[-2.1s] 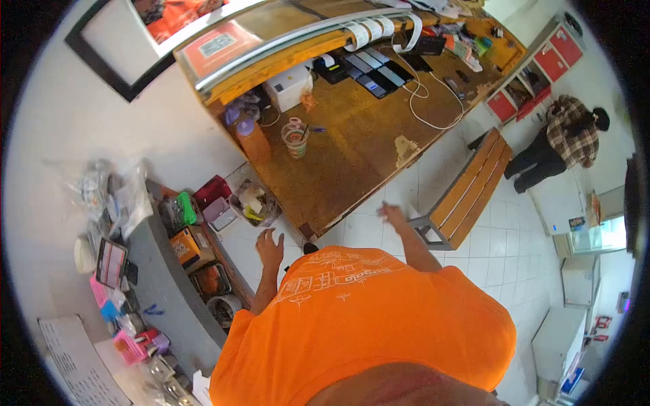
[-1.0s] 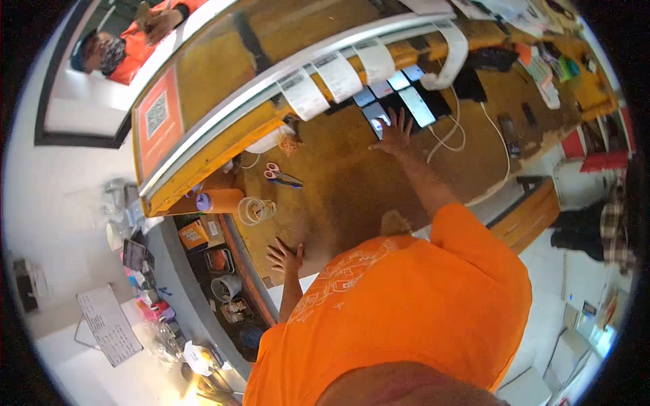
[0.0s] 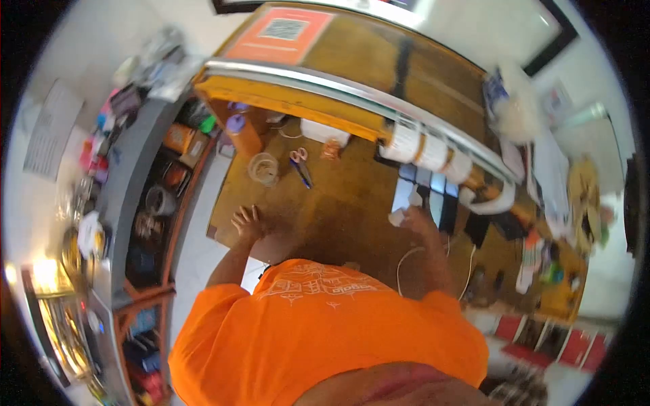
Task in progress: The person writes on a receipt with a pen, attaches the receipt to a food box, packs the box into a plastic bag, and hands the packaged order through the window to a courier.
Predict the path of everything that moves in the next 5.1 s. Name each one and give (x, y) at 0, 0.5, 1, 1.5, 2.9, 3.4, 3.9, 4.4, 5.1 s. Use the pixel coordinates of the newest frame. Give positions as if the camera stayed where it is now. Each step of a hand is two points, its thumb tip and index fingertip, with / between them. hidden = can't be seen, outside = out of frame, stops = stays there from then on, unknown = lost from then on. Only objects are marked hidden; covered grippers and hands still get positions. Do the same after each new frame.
long white receipt: (399, 215) (331, 196) (286, 197) (253, 211) (342, 107) (366, 97) (356, 117) (352, 146) (374, 118)
white receipt with bold number and QR code: (403, 141) (403, 141) (403, 141) (357, 43) hidden hidden hidden hidden hidden
left hand: (269, 231)/(253, 207) (310, 104)/(323, 99) (275, 180)/(285, 175) (246, 203)/(253, 203) (348, 50)/(353, 48) (360, 150)/(369, 123) (337, 168)/(348, 159) (368, 145)/(359, 109) (391, 153)/(369, 100)
right hand: (402, 225)/(405, 214) (332, 223)/(346, 198) (333, 211)/(352, 178) (377, 37)/(382, 33) (339, 166)/(334, 168) (357, 152)/(355, 147) (371, 156)/(364, 152) (340, 173)/(338, 174) (363, 237)/(377, 219)

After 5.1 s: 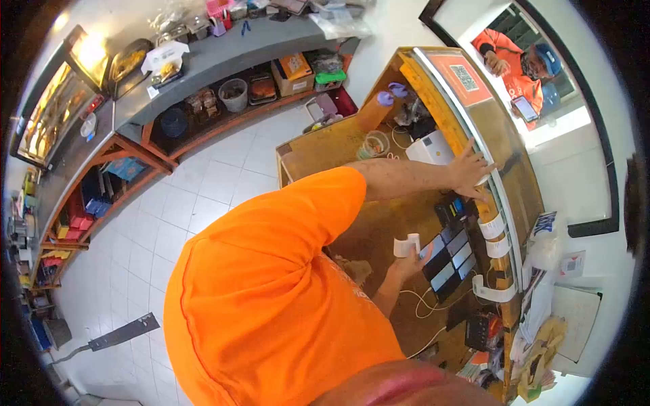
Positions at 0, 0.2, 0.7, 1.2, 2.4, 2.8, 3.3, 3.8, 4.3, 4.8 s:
long white receipt: (484, 178) (468, 179) (468, 179) (468, 179) (468, 179) (468, 179) (468, 179) hidden hidden hidden
torn-off receipt section: (406, 246) (405, 237) (118, 148) (70, 130) hidden hidden hidden hidden hidden hidden
left hand: (484, 203)/(492, 166) (427, 201)/(425, 176) (117, 146)/(124, 139) (71, 133)/(71, 130) unknown
right hand: (413, 246)/(430, 241) (406, 238)/(409, 233) (151, 194)/(151, 192) (154, 132)/(156, 133) (111, 96)/(115, 95) (154, 122)/(159, 123) (225, 129)/(227, 141) (269, 33)/(274, 30) (286, 2)/outside outside

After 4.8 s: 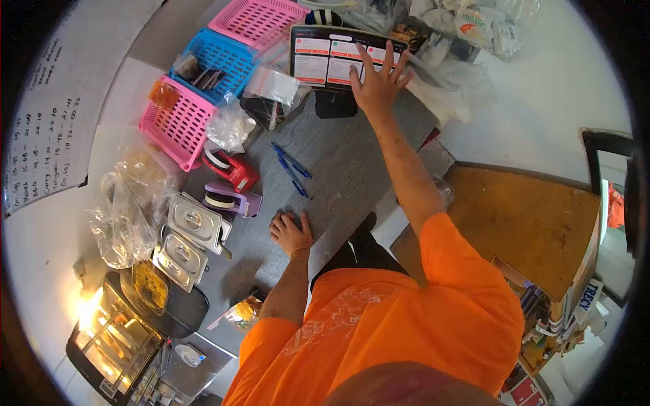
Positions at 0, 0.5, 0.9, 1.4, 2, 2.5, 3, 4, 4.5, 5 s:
right hand: (354, 69)/(359, 49) (356, 90)/(363, 72) (344, 94)/(350, 75) (340, 101)/(344, 81) (341, 61)/(346, 43) (358, 99)/(361, 83) (356, 94)/(364, 74) (352, 99)/(359, 87) (422, 181)/(425, 180) (465, 328)/(468, 328)

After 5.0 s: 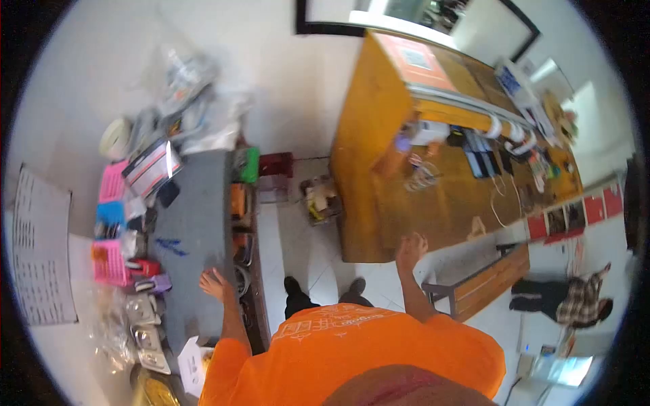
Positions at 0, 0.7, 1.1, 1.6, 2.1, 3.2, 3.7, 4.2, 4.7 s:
left hand: (215, 268)/(211, 271) (359, 207)/(352, 218) (372, 199)/(363, 213) (382, 200)/(370, 207) (380, 208)/(371, 217) (560, 63)/(539, 15) (601, 198)/(606, 168) (567, 347)/(579, 353) (253, 382)/(238, 390)
right hand: (404, 238)/(409, 235) (475, 208)/(481, 212) (473, 201)/(481, 203) (470, 187)/(477, 188) (471, 185)/(477, 184) (578, 138)/(575, 125) (602, 190)/(609, 178) (595, 181)/(600, 156) (300, 277)/(298, 264)

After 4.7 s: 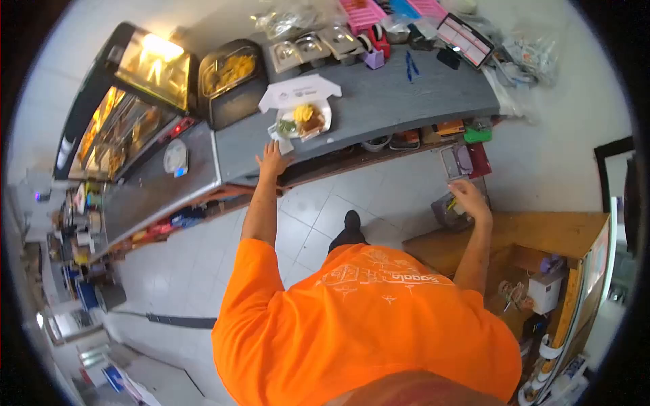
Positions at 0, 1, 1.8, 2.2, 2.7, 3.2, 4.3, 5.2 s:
short white receipt: (281, 140) (376, 88) stops
blue pen: (408, 67) (402, 52) (392, 81) (395, 86) (389, 90) (372, 81) stops
left hand: (295, 158)/(278, 144) (379, 99)/(373, 87) (382, 102)/(374, 86) (383, 103)/(374, 87) (382, 102)/(374, 87) (380, 96)/(370, 76) (292, 123)/(280, 114) (280, 129)/(284, 129)
right hand: (451, 189)/(455, 186) (408, 68)/(404, 68) (387, 90)/(389, 95) (390, 94)/(392, 97) (384, 92)/(386, 93) (380, 86)/(369, 78) (317, 129)/(314, 112) (324, 111)/(325, 111)

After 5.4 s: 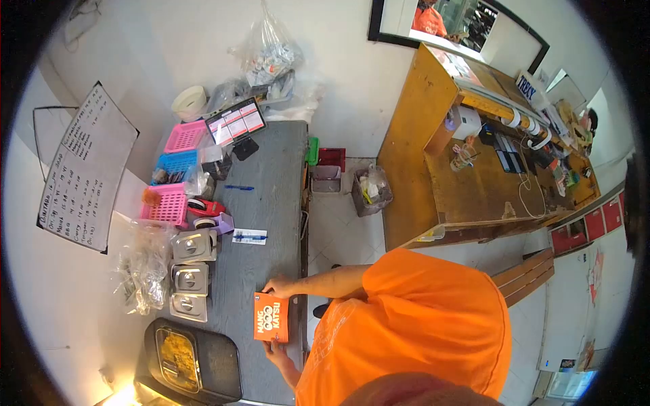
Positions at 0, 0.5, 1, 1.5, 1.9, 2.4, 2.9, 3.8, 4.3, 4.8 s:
white receipt with bold number and QR code: hidden hidden hidden hidden (453, 60) (461, 58) (466, 58) (297, 197) (249, 214) (307, 149)
orange takeaway food box: (270, 317) (262, 287) (260, 281) (257, 281) (257, 282) (257, 283) (257, 283) (257, 283) (257, 283) hidden
left hand: (273, 340)/(263, 337) (273, 309)/(249, 295) (282, 299)/(267, 285) (276, 292)/(255, 284) (278, 293)/(249, 285) (301, 212)/(282, 210) (460, 57)/(456, 41) (289, 195)/(273, 189) (252, 212)/(234, 205) (305, 150)/(297, 131)
right hand: (268, 298)/(264, 293) (278, 278)/(258, 281) (276, 268)/(266, 273) (335, 141)/(333, 135) (462, 55)/(465, 60) (467, 57)/(463, 58) (470, 58)/(467, 58) (317, 175)/(315, 181) (250, 201)/(247, 200) (437, 32)/(444, 18)

